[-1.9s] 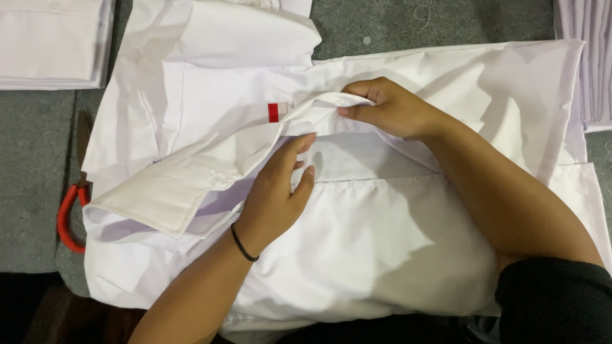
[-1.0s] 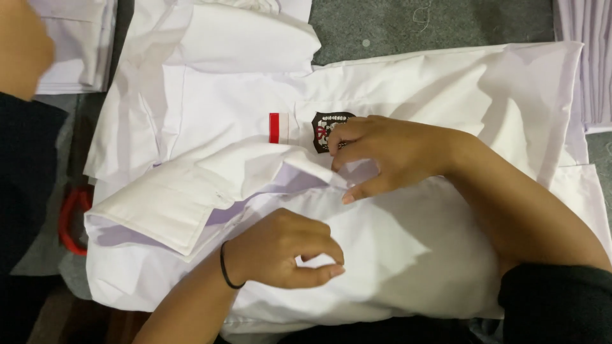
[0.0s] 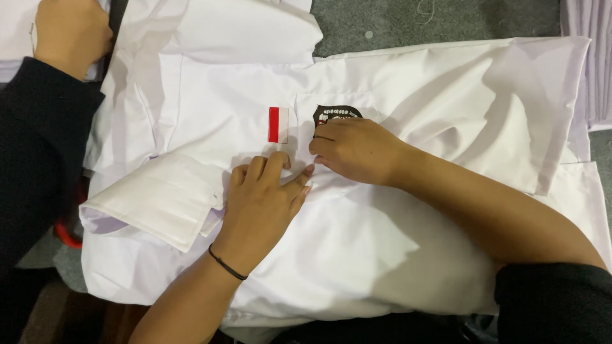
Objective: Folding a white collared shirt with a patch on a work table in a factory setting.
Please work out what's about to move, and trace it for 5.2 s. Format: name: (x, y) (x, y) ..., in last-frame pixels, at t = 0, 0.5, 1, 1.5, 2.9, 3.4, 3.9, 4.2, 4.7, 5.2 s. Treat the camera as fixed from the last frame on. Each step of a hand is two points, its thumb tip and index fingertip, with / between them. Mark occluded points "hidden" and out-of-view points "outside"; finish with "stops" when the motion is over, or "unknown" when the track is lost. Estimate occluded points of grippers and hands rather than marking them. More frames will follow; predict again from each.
white collared shirt with patch: (330, 183) (334, 184) (334, 184) (334, 184) (334, 184) (346, 176) (342, 177) (337, 173) (340, 172) (342, 179)
left hand: (306, 190)/(306, 174) (308, 188)/(309, 171) (308, 185)/(309, 171) (307, 185)/(308, 171) (315, 196)/(317, 177) (313, 197)/(314, 172) (247, 203)/(260, 152) (64, 58)/(109, 8) (179, 65)/(147, 86) (188, 108)/(147, 37)
right hand: (314, 157)/(322, 150) (328, 123)/(325, 116) (361, 103)/(365, 77) (369, 112)/(368, 81) (549, 128)/(575, 134) (611, 130)/(610, 136) (596, 75)/outside (598, 55)/(573, 39) (609, 30)/(591, 25) (509, 72)/(538, 37)

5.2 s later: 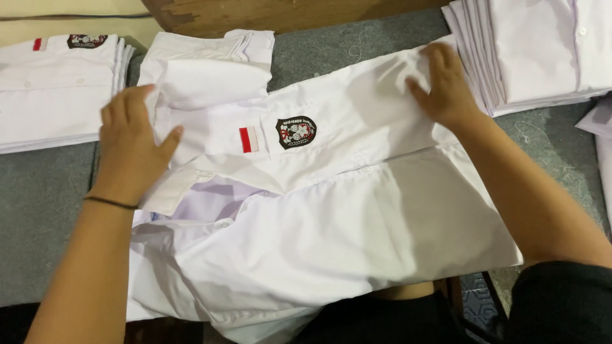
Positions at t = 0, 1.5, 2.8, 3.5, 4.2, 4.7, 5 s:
left hand: (179, 131)/(150, 88) (322, 187)/(300, 149) (319, 184)/(304, 146) (318, 186)/(304, 147) (318, 186)/(315, 152) stops
right hand: (409, 79)/(420, 54) (319, 152)/(318, 146) (340, 109)/(341, 114) (318, 145)/(324, 141) (321, 142)/(320, 136) (321, 141)/(324, 141) (323, 138)/(323, 135)

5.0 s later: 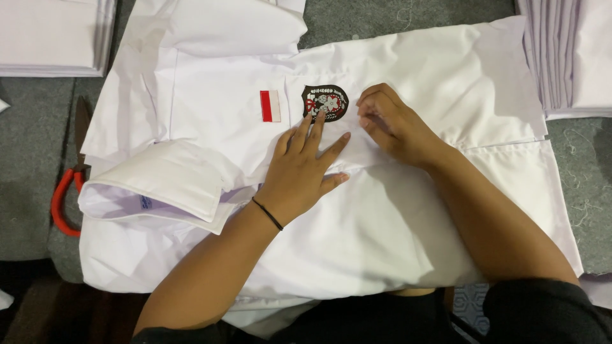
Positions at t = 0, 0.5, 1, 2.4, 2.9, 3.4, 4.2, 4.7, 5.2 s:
right hand: (363, 119)/(363, 116) (355, 124)/(357, 125) (359, 130)/(361, 124) (354, 134)/(351, 133) (355, 123)/(356, 125) (360, 129)/(360, 125) (368, 132)/(370, 130) (366, 121)/(369, 122) (367, 134)/(370, 132)

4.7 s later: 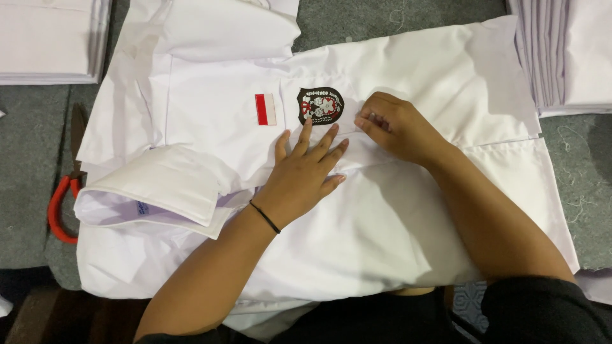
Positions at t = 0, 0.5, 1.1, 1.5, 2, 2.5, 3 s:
right hand: (360, 122)/(363, 123) (362, 135)/(365, 133) (347, 130)/(350, 130) (349, 129)/(350, 125) (359, 126)/(359, 123) (363, 127)/(367, 125) (345, 133)/(342, 132)

